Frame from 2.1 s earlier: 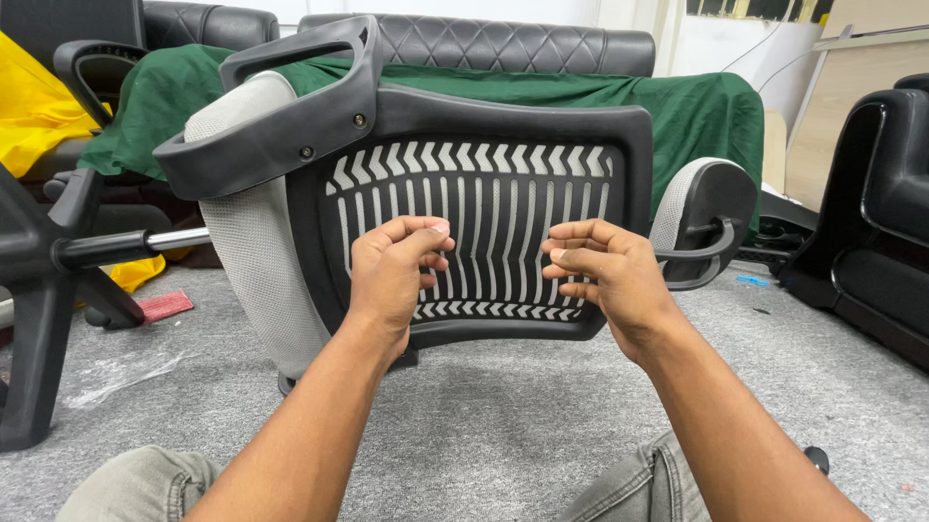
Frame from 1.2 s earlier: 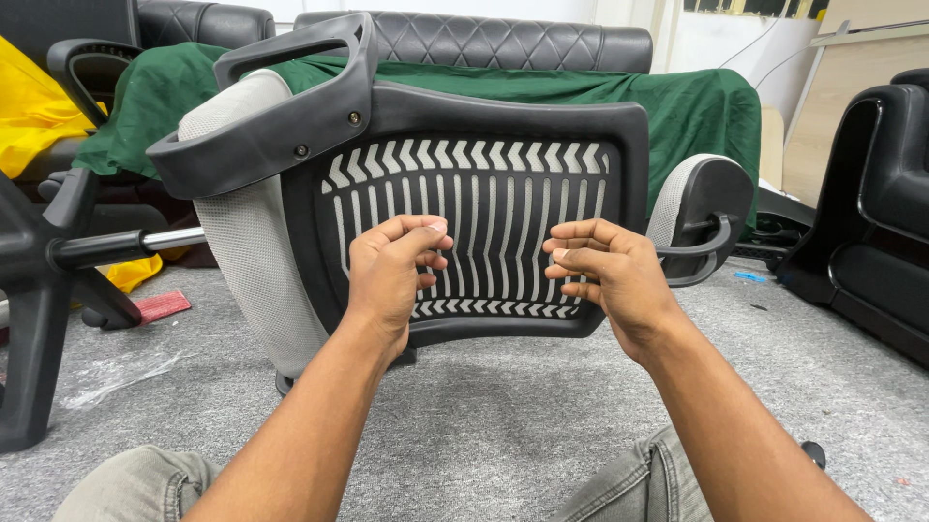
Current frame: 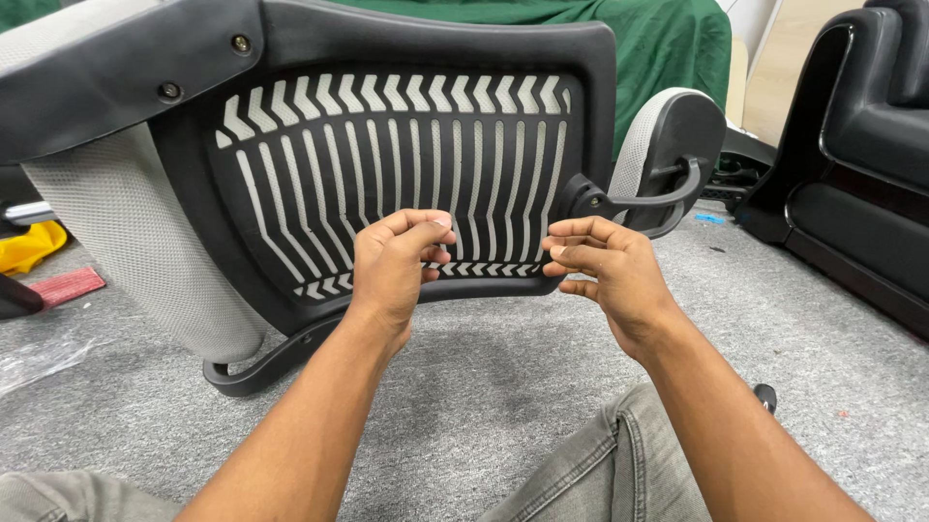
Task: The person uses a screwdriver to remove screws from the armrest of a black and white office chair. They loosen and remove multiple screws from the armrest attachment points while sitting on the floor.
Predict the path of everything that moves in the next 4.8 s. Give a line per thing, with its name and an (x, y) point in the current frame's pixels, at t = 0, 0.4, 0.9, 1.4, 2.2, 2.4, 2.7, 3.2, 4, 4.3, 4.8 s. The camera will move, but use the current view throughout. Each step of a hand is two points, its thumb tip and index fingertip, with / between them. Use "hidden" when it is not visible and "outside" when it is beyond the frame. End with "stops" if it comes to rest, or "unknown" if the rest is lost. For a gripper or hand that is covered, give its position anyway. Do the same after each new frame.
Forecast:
black-handled screwdriver: hidden hidden (696, 412) (696, 412) (712, 420) (709, 419) (704, 421) (676, 368) (648, 291) (647, 274) (642, 272)
left hand: (441, 221)/(453, 226) (475, 237)/(487, 240) (539, 280)/(546, 284) (597, 303)/(602, 305) (578, 373)/(570, 383) (574, 380)/(566, 386) (571, 377)/(564, 382) (571, 344)/(572, 345) (560, 245)/(562, 247) (560, 222)/(562, 224) (554, 195)/(555, 198)
right hand: (559, 247)/(551, 236) (586, 260)/(578, 251) (647, 302)/(639, 293) (698, 342)/(698, 330) (709, 422)/(724, 390) (709, 433)/(717, 407) (707, 439)/(712, 422) (683, 386)/(680, 375) (647, 310)/(646, 295) (642, 292)/(644, 279) (639, 287)/(637, 280)

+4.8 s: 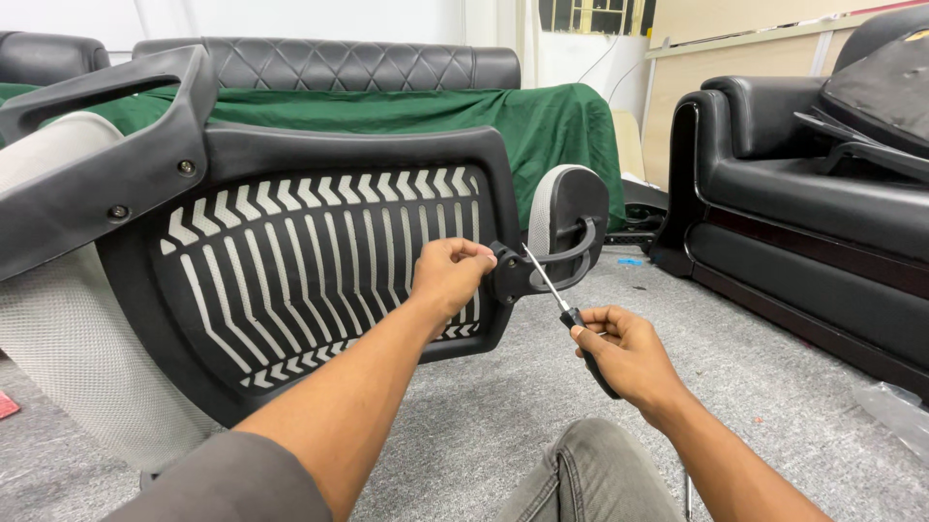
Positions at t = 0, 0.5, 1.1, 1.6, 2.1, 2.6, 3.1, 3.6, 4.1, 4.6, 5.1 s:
black-handled screwdriver: (573, 320) (574, 309) (566, 314) (568, 305) (567, 305) (573, 299) (572, 306) stops
left hand: (490, 258)/(492, 260) (493, 168)/(479, 163) (482, 183)/(444, 125) (491, 223)/(444, 113) (482, 223)/(446, 118) (481, 222)/(446, 116) (484, 222)/(445, 127) (486, 222)/(442, 129) (483, 222)/(442, 127) (496, 248)/(528, 173) (499, 269)/(498, 202)
right hand: (575, 332)/(574, 325) (574, 320)/(575, 315) (568, 341)/(565, 322) (583, 323)/(564, 315) (578, 319)/(562, 317) (583, 316)/(573, 308) (590, 311)/(578, 323) (578, 322)/(580, 317) (588, 312)/(576, 324) stops

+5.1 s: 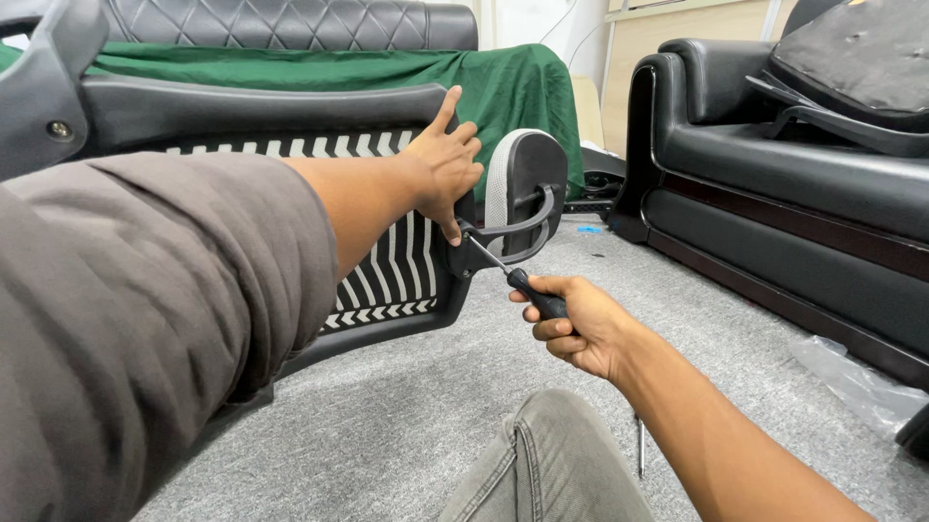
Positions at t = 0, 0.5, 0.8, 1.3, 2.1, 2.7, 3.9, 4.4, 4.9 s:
right hand: (538, 282)/(522, 297) (517, 284)/(522, 319) (528, 281)/(520, 302) (536, 287)/(519, 303) (531, 286)/(519, 302) (534, 289)/(519, 305) (521, 297)/(517, 297) (528, 277)/(520, 288) (534, 286)/(546, 303)

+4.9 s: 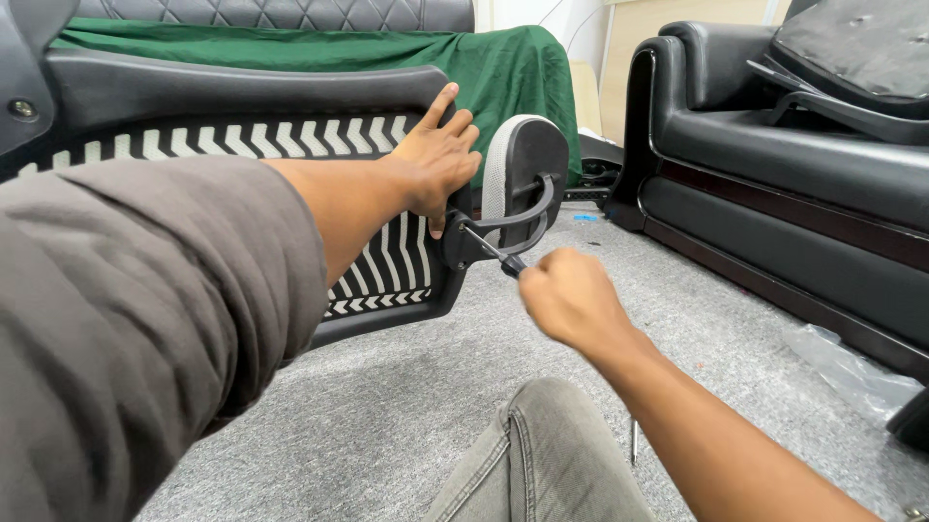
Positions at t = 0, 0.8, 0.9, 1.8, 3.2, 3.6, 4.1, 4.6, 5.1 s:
right hand: (532, 279)/(543, 296) (523, 290)/(519, 308) (524, 296)/(528, 302) (520, 277)/(517, 289) (533, 288)/(526, 289) (530, 294)/(517, 309) (521, 302)/(522, 300) (532, 290)/(530, 281) (524, 294)/(521, 311)

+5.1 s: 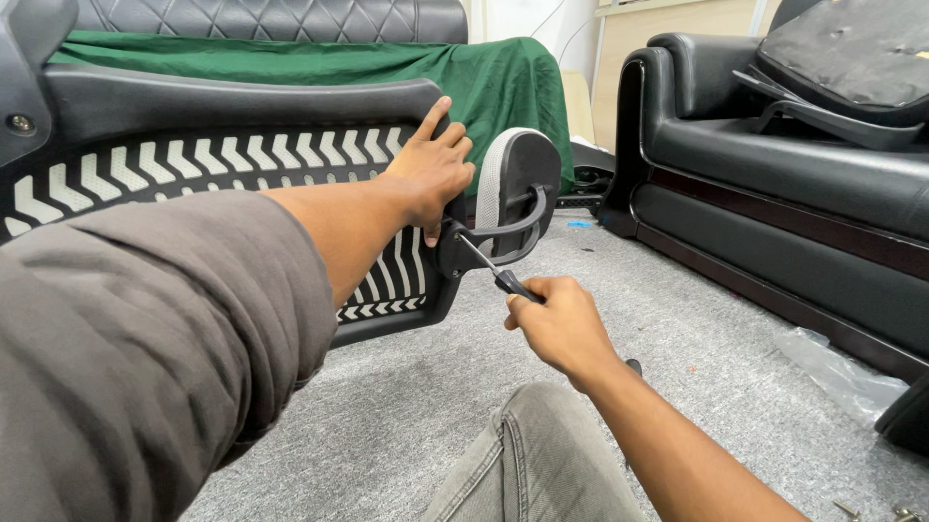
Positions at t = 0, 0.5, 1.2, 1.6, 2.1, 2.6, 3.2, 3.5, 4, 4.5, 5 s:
black-handled screwdriver: (508, 281) (504, 287) (506, 287) (510, 281) (511, 281) (511, 277) (517, 277) (518, 276) (517, 268) (525, 272) (519, 277)
left hand: (425, 246)/(448, 182) (443, 253)/(443, 182) (447, 252)/(453, 195) stops
right hand: (517, 303)/(514, 319) (517, 311)/(512, 309) (521, 299)/(506, 307) (523, 307)/(520, 285) (524, 302)/(512, 281) (515, 289)/(511, 271) (533, 285)/(522, 274) (533, 278)/(529, 287) (533, 295)/(525, 273) (548, 268)/(533, 281) (535, 292)/(532, 293)

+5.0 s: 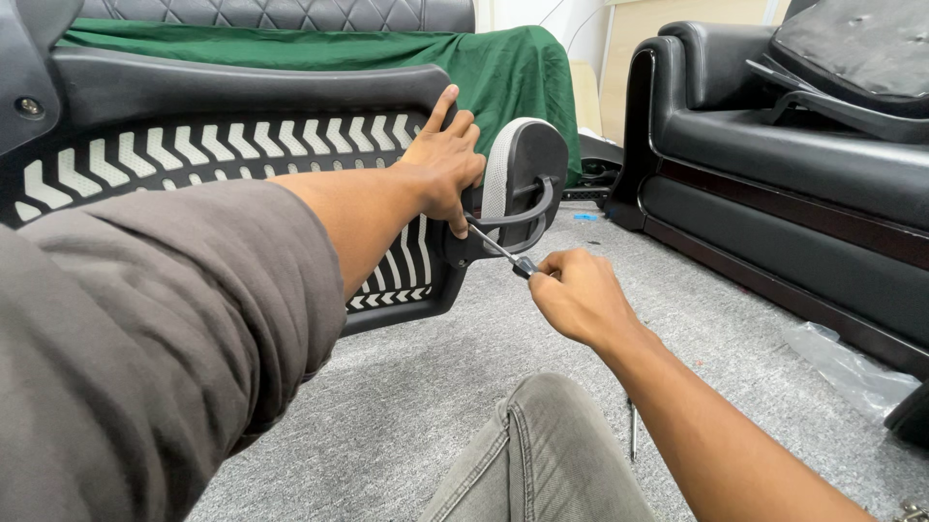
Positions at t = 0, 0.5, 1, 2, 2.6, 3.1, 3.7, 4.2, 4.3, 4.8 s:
black-handled screwdriver: (525, 268) (527, 260) (519, 258) (517, 272) (511, 274) (517, 262) (516, 275) (512, 274) (511, 278) (505, 279)
right hand: (542, 283)/(538, 284) (545, 266)/(543, 267) (546, 281)/(520, 256) (529, 278)/(519, 285) (529, 318)/(528, 307) (543, 255)/(522, 270) (535, 317)/(521, 274) (545, 285)/(515, 296) (528, 294)/(512, 295) (526, 289)/(497, 300)

